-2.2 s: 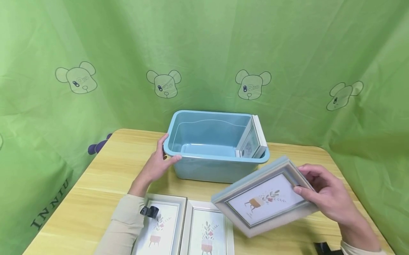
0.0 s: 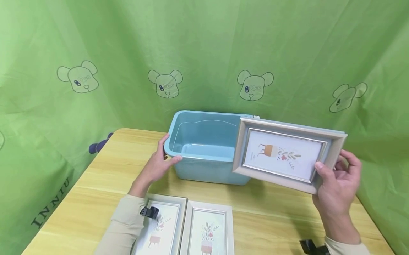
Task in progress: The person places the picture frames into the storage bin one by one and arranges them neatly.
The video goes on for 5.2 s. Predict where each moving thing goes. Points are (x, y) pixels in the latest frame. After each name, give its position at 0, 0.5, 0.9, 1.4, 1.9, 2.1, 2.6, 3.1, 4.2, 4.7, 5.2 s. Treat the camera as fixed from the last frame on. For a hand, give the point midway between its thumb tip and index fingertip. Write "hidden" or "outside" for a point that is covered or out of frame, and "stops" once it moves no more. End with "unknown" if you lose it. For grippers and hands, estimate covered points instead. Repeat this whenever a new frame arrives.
gray-blue picture frame: (285, 154) (281, 145) (277, 142) (273, 140) (269, 140) (267, 140) (261, 132) (255, 129) (246, 133) (242, 135) (239, 136)
right hand: (335, 155) (332, 149) (325, 145) (318, 142) (313, 142) (310, 139) (301, 127) (291, 120) (274, 118) (267, 118) (261, 121)

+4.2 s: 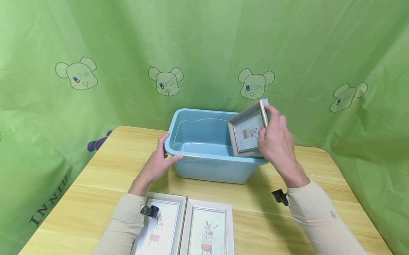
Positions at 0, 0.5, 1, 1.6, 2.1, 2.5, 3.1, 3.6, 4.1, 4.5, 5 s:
gray-blue picture frame: (248, 132) (244, 134) (241, 135) (241, 137) (240, 138) (241, 138) (240, 138) (239, 136) (244, 138) stops
right hand: (276, 117) (268, 117) (262, 120) (262, 124) (260, 128) (260, 128) (259, 130) (254, 128) (249, 135) (246, 140) (238, 151)

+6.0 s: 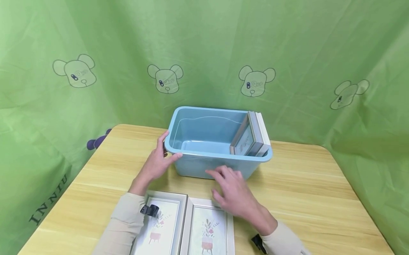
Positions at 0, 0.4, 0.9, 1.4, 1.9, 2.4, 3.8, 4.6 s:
cream picture frame: (208, 233) (208, 233) (208, 233) (207, 233) (208, 233) (209, 233) (221, 235) (225, 219)
right hand: (219, 179) (216, 189) (215, 196) (216, 202) (217, 202) (218, 200) (229, 203) (248, 195)

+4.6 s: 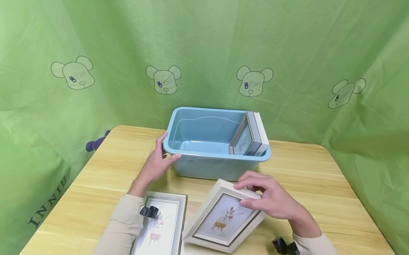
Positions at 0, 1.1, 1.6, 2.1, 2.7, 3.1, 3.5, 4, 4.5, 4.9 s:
cream picture frame: (224, 218) (230, 181) (240, 168) (250, 157) (257, 145) (260, 140) (253, 138) (247, 133) (245, 130) (245, 130)
right hand: (247, 194) (272, 170) (285, 162) (298, 156) (304, 149) (303, 145) (294, 143) (285, 131) (278, 125) (274, 123)

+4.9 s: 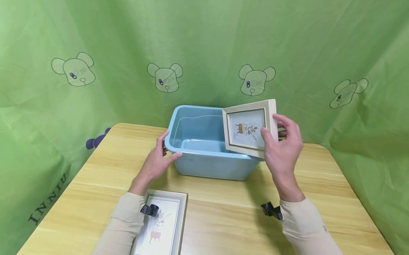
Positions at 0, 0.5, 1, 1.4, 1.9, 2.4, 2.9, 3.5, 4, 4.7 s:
cream picture frame: (248, 129) (245, 129) (240, 131) (238, 130) (236, 131) (234, 134) (235, 134) (234, 135) (234, 135) (239, 135)
right hand: (277, 122) (271, 119) (263, 118) (258, 117) (257, 117) (254, 119) (255, 122) (254, 125) (252, 125) (235, 129)

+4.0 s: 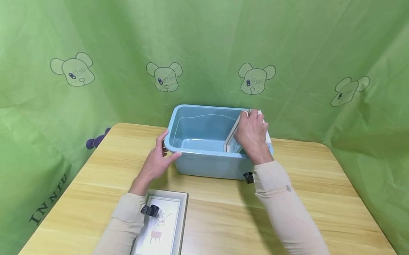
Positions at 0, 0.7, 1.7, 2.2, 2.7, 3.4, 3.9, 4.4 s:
left hand: (185, 140) (185, 140) (185, 140) (185, 140) (181, 143) (187, 171) (197, 188) (193, 194)
right hand: (252, 125) (235, 129) (251, 141) (266, 143) (266, 145) unknown

